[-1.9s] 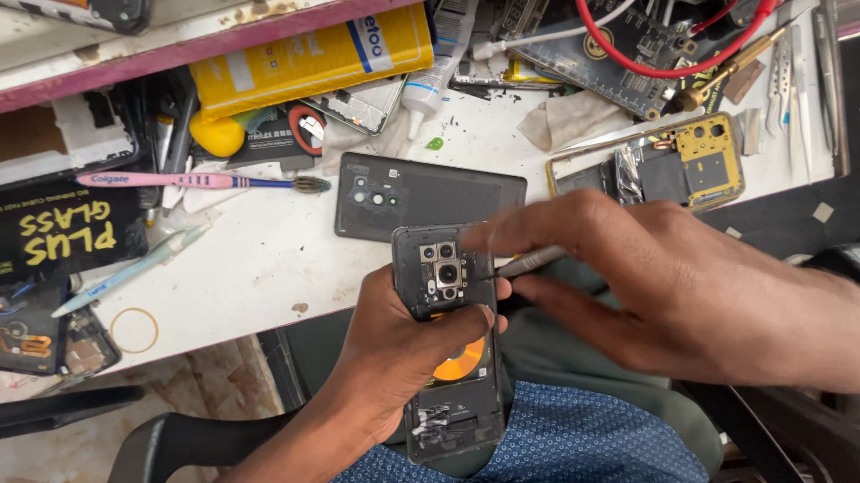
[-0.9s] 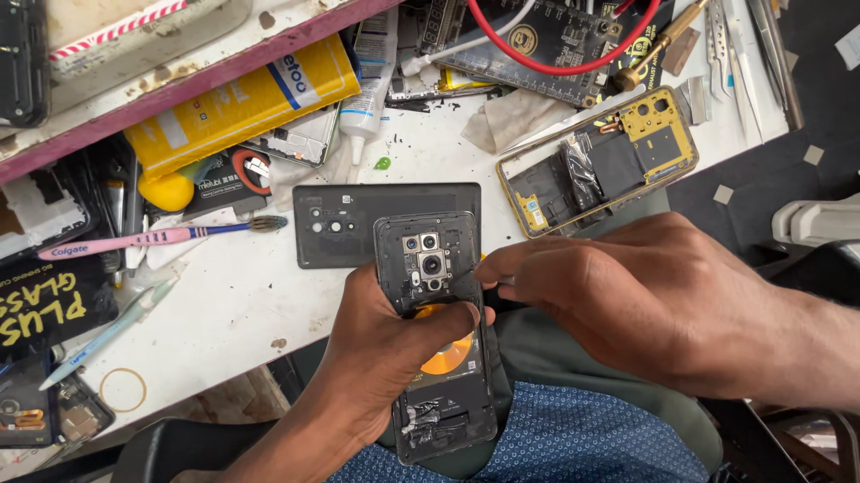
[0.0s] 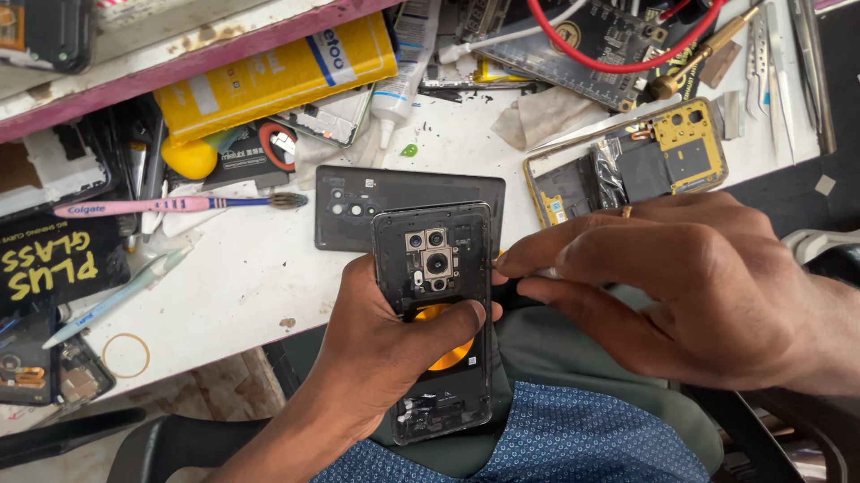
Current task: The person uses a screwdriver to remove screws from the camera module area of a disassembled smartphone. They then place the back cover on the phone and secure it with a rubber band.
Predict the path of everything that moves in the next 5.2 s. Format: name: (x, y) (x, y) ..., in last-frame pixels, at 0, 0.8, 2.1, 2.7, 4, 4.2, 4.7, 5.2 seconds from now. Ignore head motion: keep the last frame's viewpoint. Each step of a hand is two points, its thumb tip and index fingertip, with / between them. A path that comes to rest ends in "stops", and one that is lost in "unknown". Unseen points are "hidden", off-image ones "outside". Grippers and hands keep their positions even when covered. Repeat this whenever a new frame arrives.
black smartphone body: (435, 323) (422, 328) (380, 288) (384, 281) (344, 269) (348, 268) (316, 261) (296, 261)
black phone back cover: (410, 201) (410, 201) (410, 201) (410, 201) (410, 201) (426, 194) (405, 152) (410, 165)
silver screwdriver with pink cap: (548, 272) (596, 242) (622, 139) (538, 158) (530, 167) (534, 163) (567, 144) (547, 167)
left hand: (481, 314)/(492, 279) (460, 314)/(474, 269) (323, 185)/(382, 196) (301, 169)/(373, 179) (251, 142)/(326, 164) (247, 143)/(328, 168) (145, 155)/(272, 159) (117, 150)/(254, 156)
right hand: (545, 290)/(584, 239) (548, 268)/(574, 224) (588, 146)/(622, 100) (528, 180)/(500, 119) (509, 213)/(514, 135) (513, 219)/(530, 151) (547, 162)/(548, 142) (533, 189)/(535, 165)

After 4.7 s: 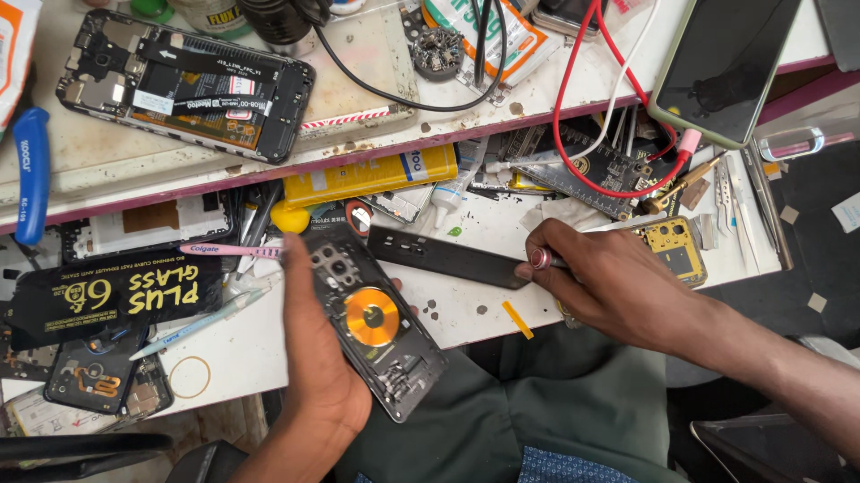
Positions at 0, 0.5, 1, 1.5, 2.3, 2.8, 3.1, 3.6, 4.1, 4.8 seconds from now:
black smartphone body: (372, 321) (359, 319) (362, 318) (388, 327) (430, 337) (438, 337) (438, 337) (434, 334) (413, 329) (373, 332)
black phone back cover: (447, 258) (447, 265) (448, 264) (429, 307) (421, 335) (425, 337) (425, 341) (420, 339) (396, 333) (367, 331)
silver screwdriver with pink cap: (551, 260) (537, 273) (537, 269) (531, 444) (580, 351) (575, 358) (569, 359) (536, 423) (517, 351) (510, 257)
left hand: (287, 241)/(354, 249) (275, 238)/(341, 246) (266, 245)/(341, 243) (300, 253)/(408, 238) (324, 264)/(444, 250) (343, 261)/(449, 256) (344, 263)/(455, 260) (347, 262)/(450, 262) (314, 249)/(426, 257) (317, 246)/(381, 253)
right hand: (537, 271)/(538, 257) (527, 287)/(529, 271) (529, 289)/(524, 274) (512, 428)/(503, 377) (474, 453)/(460, 412) (477, 454)/(460, 424) (471, 458)/(456, 422) (480, 478)/(451, 414) (473, 388)/(500, 393) (515, 279)/(503, 250)

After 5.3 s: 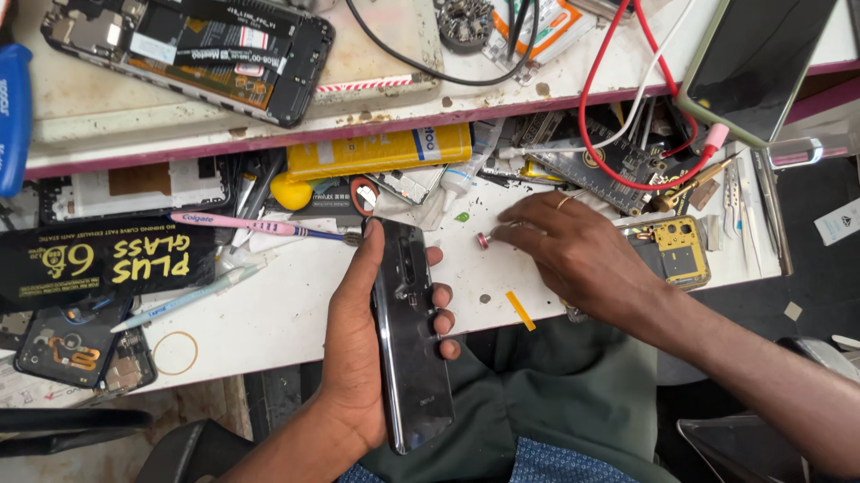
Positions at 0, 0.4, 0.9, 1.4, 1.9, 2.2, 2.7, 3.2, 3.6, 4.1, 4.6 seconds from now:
black smartphone body: (410, 333) (413, 334) (415, 341) (418, 338) (426, 326) (431, 325) (429, 323) (432, 325) (403, 312) (443, 326) (453, 344)
black phone back cover: (414, 333) (420, 334) (422, 341) (426, 338) (431, 326) (436, 326) (434, 323) (436, 325) (406, 312) (445, 326) (455, 345)
silver screwdriver with pink cap: (497, 235) (484, 250) (529, 207) stops
green rubber band: (462, 216) (462, 216) (462, 216) (462, 216) (489, 247) (490, 247) (493, 250) (515, 250) (498, 263) (551, 303) (551, 261)
left hand: (367, 229)/(436, 260) (342, 232)/(441, 257) (369, 235)/(455, 268) (432, 260)/(444, 282) (452, 276)/(476, 264) (465, 290)/(481, 258) (468, 292)/(484, 259) (465, 290)/(474, 268) (416, 257)/(451, 251) (462, 283)/(500, 285) (488, 294)/(503, 310)
right hand: (536, 255)/(496, 232) (524, 274)/(484, 243) (482, 275)/(479, 230) (509, 271)/(469, 227) (505, 256)/(498, 241) (502, 262)/(503, 240) (495, 262)/(512, 246) (519, 256)/(501, 245) (552, 263)/(556, 275) (541, 309)/(531, 302) (540, 284)/(506, 243)

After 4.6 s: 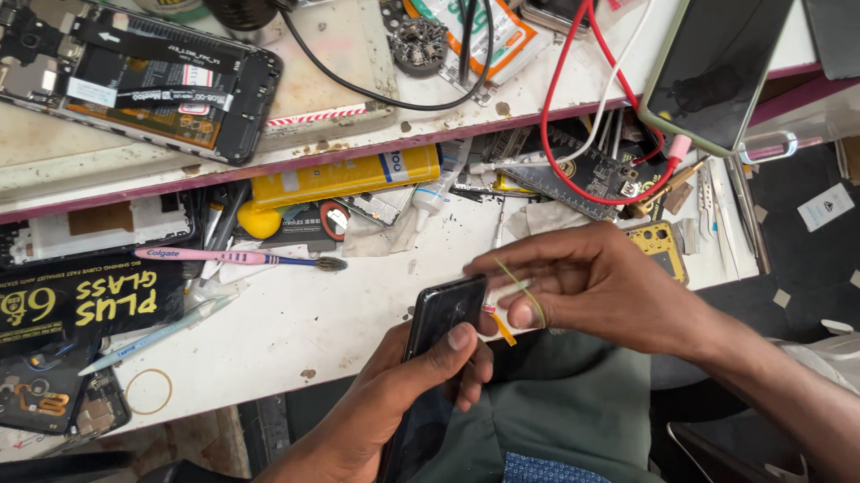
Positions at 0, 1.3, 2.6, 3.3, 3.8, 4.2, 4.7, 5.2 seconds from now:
black smartphone body: (433, 378) (470, 340) (375, 307) (418, 332) (411, 343) (477, 371) (533, 408) (454, 350)
black phone back cover: (435, 378) hidden (374, 307) (417, 333) (411, 344) (423, 347) (439, 349) (454, 352)
green rubber band: (524, 291) (526, 307) (431, 253) (507, 237) (460, 286) (524, 330) (521, 426) (467, 312)
left hand: (464, 326)/(484, 337) (488, 371)/(480, 379) (369, 301)/(446, 283) (420, 324)/(479, 286) (422, 349)/(461, 292) (404, 334)/(539, 355) (512, 392)/(504, 467) (398, 293)/(536, 352)
right hand: (518, 310)/(483, 267) (526, 350)/(480, 277) (558, 276)/(543, 255) (654, 222)/(640, 149) (576, 255)/(507, 220) (566, 310)/(507, 282) (527, 440)/(497, 406) (564, 303)/(557, 253)

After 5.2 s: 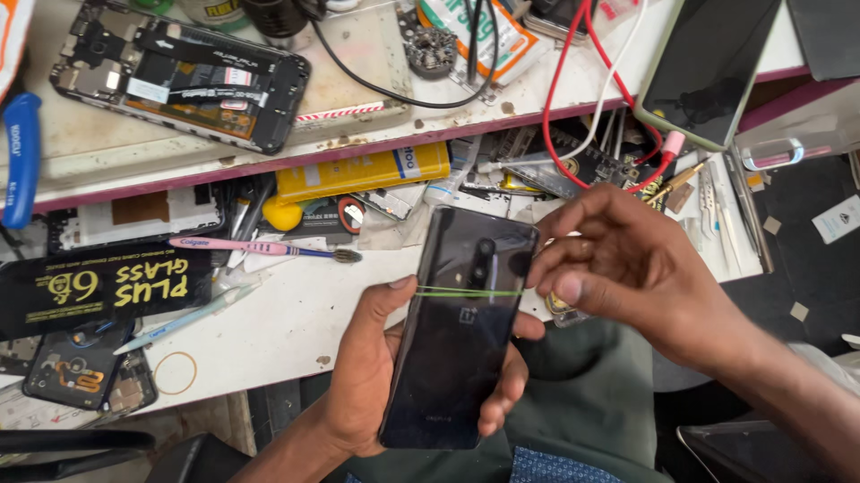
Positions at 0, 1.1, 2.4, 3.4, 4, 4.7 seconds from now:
black smartphone body: (457, 329) (444, 335) (478, 204) (519, 128) stops
green rubber band: (469, 293) (448, 305) (487, 160) hidden hidden hidden
left hand: (406, 274)/(533, 331) (381, 277)/(537, 324) (428, 271)/(422, 240) (369, 191)/(367, 141) (350, 200)/(353, 189) (313, 177)/(294, 161)
right hand: (559, 284)/(553, 239) (516, 349)/(524, 319) (508, 283)/(506, 217) (554, 189)/(539, 157) (499, 239)/(478, 173) (453, 216)/(456, 142)

